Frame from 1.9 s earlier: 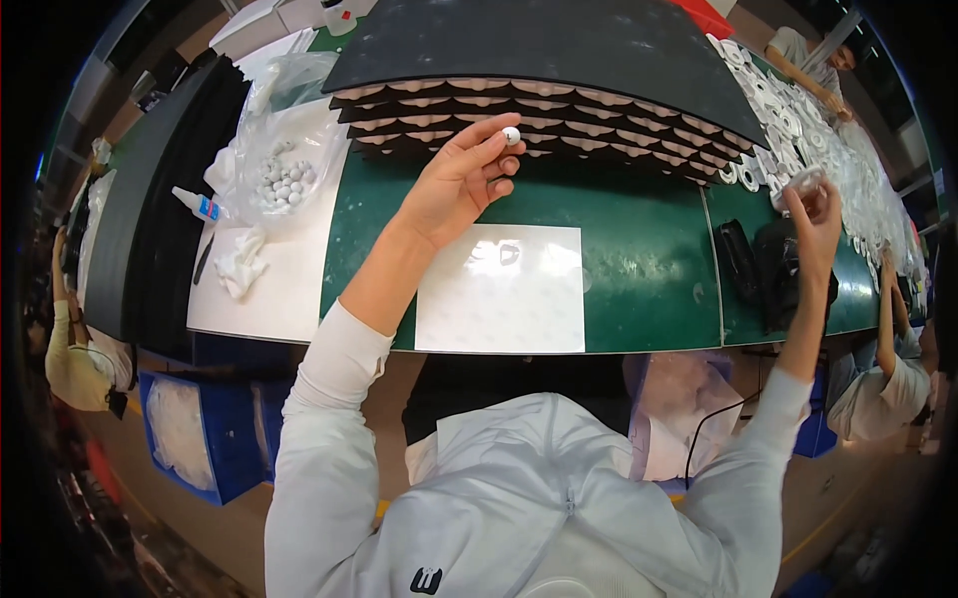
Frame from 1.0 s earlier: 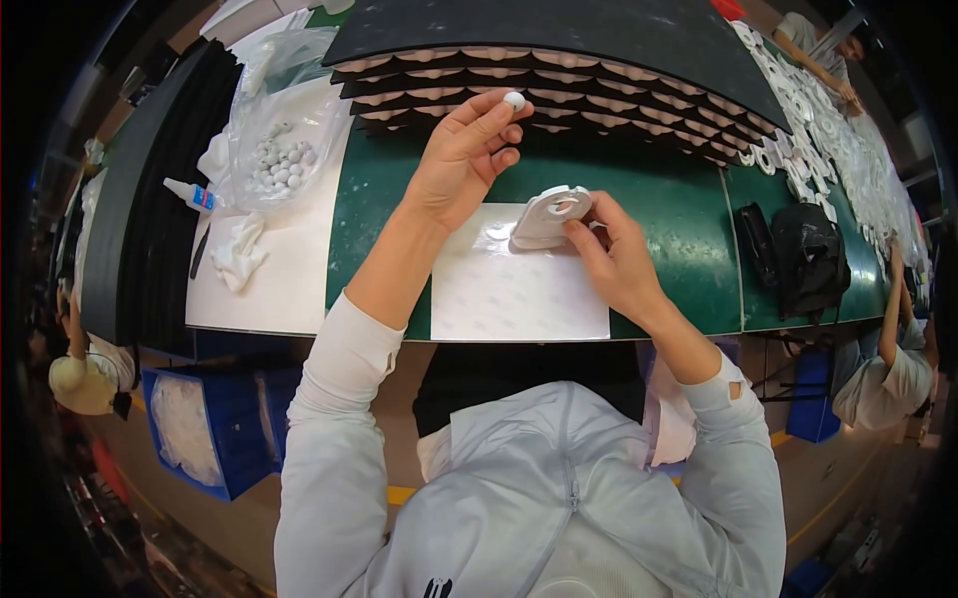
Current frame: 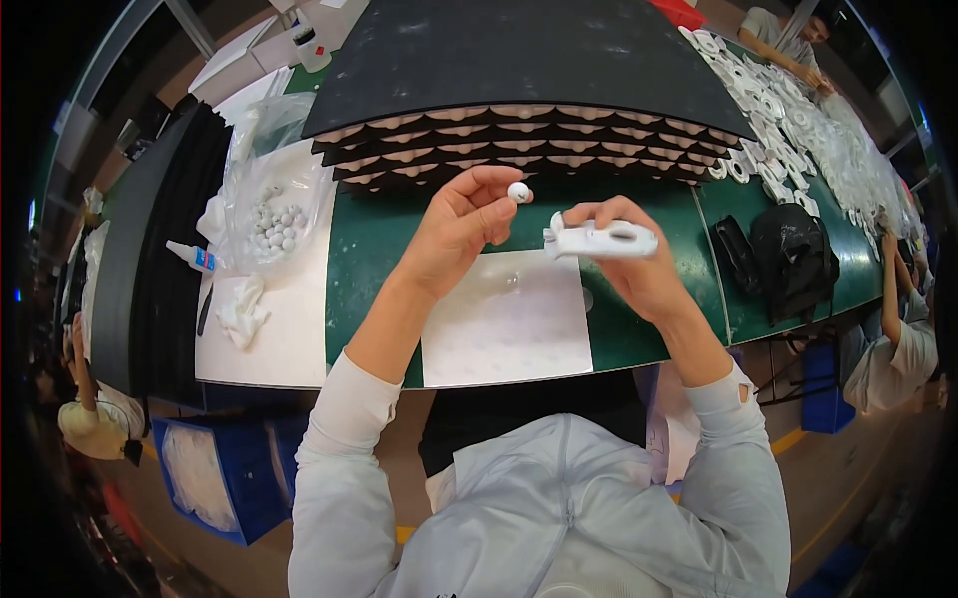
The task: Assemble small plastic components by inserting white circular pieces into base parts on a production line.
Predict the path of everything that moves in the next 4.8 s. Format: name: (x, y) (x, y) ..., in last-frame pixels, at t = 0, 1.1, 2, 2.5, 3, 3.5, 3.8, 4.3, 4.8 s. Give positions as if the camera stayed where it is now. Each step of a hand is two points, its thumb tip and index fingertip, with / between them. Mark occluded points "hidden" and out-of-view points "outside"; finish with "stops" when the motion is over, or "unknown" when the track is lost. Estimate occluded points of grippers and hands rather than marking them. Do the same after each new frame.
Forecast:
white plastic base with hole: (602, 239) (600, 209) (388, 32) (371, 46) (359, 50) stops
white plastic base with hole: hidden hidden hidden hidden hidden (794, 197) (753, 168) (790, 160) (605, 230)
small white round piece: (518, 193) (539, 220) (410, 68) (378, 57) (359, 59) stops
handful of small white round pieces: (277, 229) (277, 229) hidden hidden hidden hidden (262, 190) (259, 212) (395, 223)
left hand: (509, 202)/(516, 179) (535, 222)/(532, 218) (238, 187)/(260, 179) (314, 196)/(295, 179) (294, 198)/(282, 197) (293, 186)/(283, 198) (266, 173)/(267, 188) (244, 199)/(265, 182) (370, 169)/(417, 172)
right hand: (595, 246)/(597, 231) (594, 218)/(589, 203) (407, 24)/(413, 13) (377, 33)/(393, 31) (754, 88)/(755, 81) (799, 207)/(796, 197) (766, 187)/(763, 172) (798, 160)/(800, 157) (625, 244)/(615, 223)

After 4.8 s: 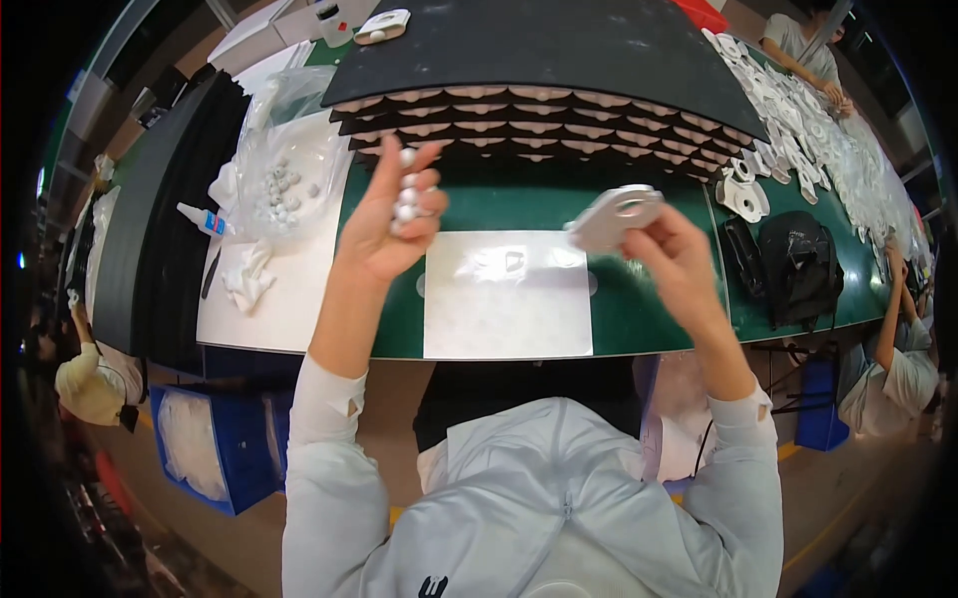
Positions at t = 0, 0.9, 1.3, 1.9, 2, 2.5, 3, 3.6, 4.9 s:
white plastic base with hole: (614, 218) (530, 249) (567, 223) (581, 234) (572, 234) (588, 168) (573, 174) outside (432, 20)
handful of small white round pieces: (406, 197) (463, 196) (472, 197) (485, 213) (483, 214) (491, 202) (493, 195) (473, 190) (465, 193)
small white round piece: hidden (486, 149) (501, 155) (523, 173) (523, 175) (529, 186) (536, 197) (468, 24) (431, 26)
left hand: (385, 143)/(431, 148) (474, 144)/(489, 151) (489, 156)/(505, 143) (513, 176)/(530, 164) (515, 178)/(530, 163) (528, 193)/(530, 183) (542, 213)/(522, 201) (463, 139)/(492, 163) (460, 144)/(488, 149)
right hand: (632, 233)/(624, 212) (550, 255)/(549, 246) (562, 239)/(555, 223) (594, 240)/(600, 223) (592, 242)/(591, 231) (594, 181)/(584, 164) (583, 188)/(571, 172) outside (748, 219)/(738, 184)

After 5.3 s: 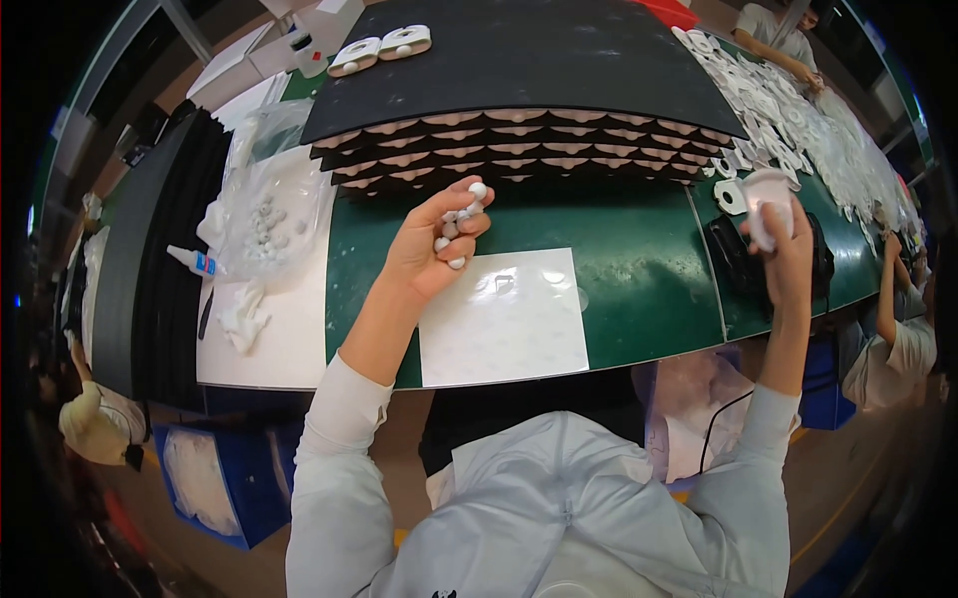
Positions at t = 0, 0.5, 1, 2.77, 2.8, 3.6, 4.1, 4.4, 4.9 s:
white plastic base with hole: (768, 205) (535, 251) (518, 265) (541, 171) (526, 150) (457, 34) stops
white plastic base with hole: (730, 196) (730, 196) (730, 196) (730, 196) (730, 196) (730, 196) (730, 196) (737, 192) (575, 249)
handful of small white round pieces: (455, 227) (458, 218) (457, 222) (469, 216) (469, 221) (421, 216) (440, 219) (451, 218) (455, 218)
small white round piece: (477, 190) (479, 174) (483, 182) hidden hidden (458, 41) stops
left hand: (465, 189)/(479, 180) (466, 175)/(475, 179) (471, 181)/(484, 183) (509, 217)/(498, 221) (499, 205)/(490, 215) (411, 197)/(427, 186) (446, 185)/(455, 189) (446, 168)/(471, 183) (466, 183)/(479, 167)
right hand: (764, 205)/(759, 187) (555, 264)/(550, 254) (536, 271)/(537, 259) (556, 186)/(546, 164) (547, 159)/(538, 137) (499, 9)/(511, 10) (754, 181)/(741, 156) (751, 215)/(742, 192) (605, 257)/(594, 244)

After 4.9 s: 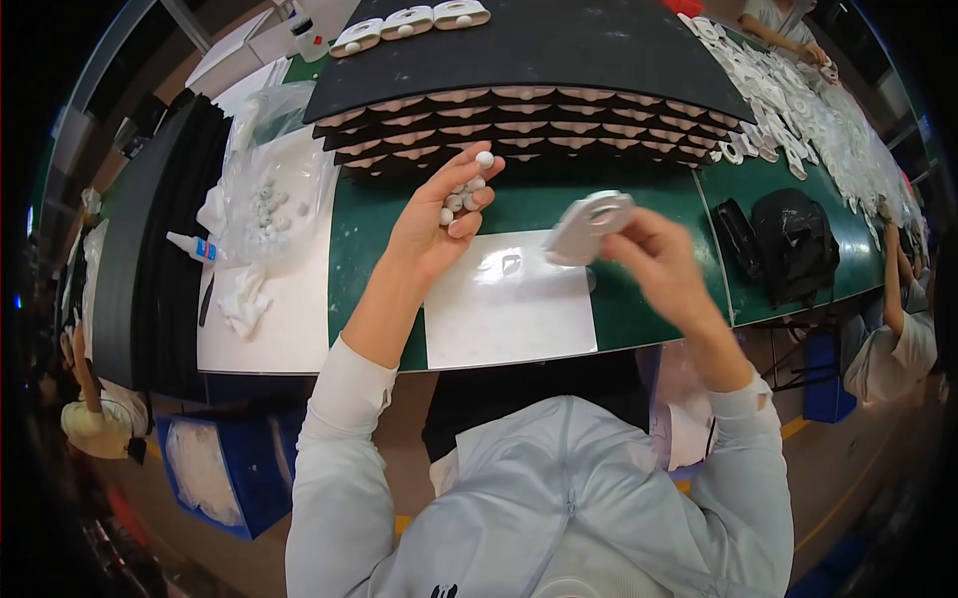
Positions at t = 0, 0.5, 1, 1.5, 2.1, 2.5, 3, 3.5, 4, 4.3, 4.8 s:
white plastic base with hole: (587, 227) (519, 249) (508, 259) (601, 203) (582, 232) (592, 181) (584, 190) (520, 18) stops
handful of small white round pieces: (461, 199) (462, 197) (461, 202) (476, 202) (483, 203) (489, 206) (497, 211) (482, 208) (470, 201) (474, 208) (474, 197)
small white round piece: (485, 158) (481, 157) (484, 160) (518, 179) (530, 190) (536, 198) (539, 207) (509, 56) (522, 16) stops
left hand: (473, 163)/(486, 147) (469, 156)/(482, 153) (482, 163)/(490, 149) (509, 186)/(515, 168) (523, 198)/(529, 186) (529, 197)/(531, 200) (537, 204)/(523, 216) (476, 153)/(504, 183) (462, 169)/(491, 165) (485, 161)/(497, 169) (480, 163)/(499, 157)
right hand: (614, 239)/(602, 225) (547, 251)/(544, 242) (536, 259)/(533, 247) (598, 216)/(592, 195) (593, 237)/(597, 232) (591, 196)/(581, 179) (581, 202)/(576, 186) (554, 43)/(555, 18) outside/(538, 1) (722, 23)/(721, 20) (744, 147)/(749, 145)

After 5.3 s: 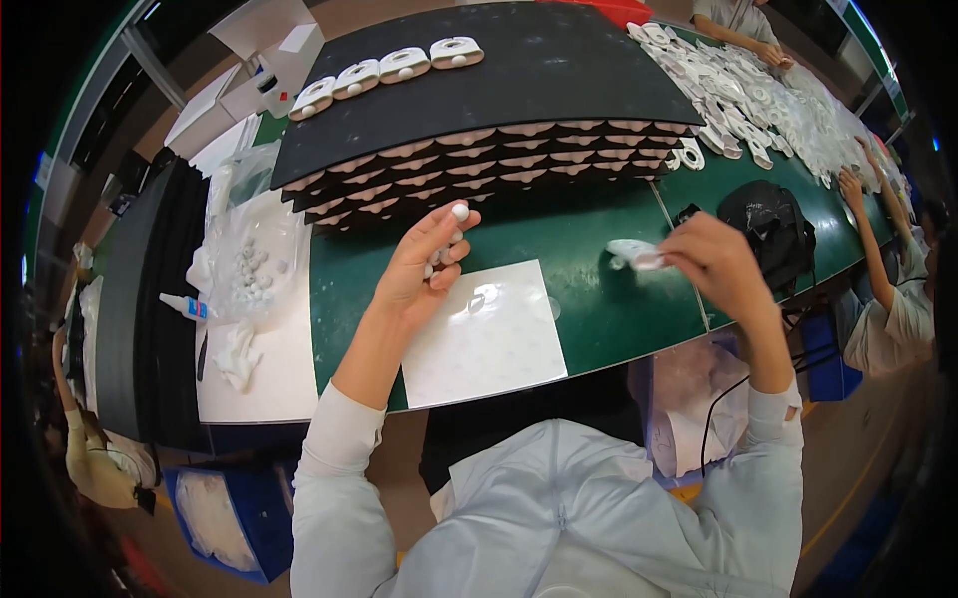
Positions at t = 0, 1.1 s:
white plastic base with hole: (636, 254) (489, 277)
right hand: (680, 253)/(672, 246) (508, 283)/(504, 275)

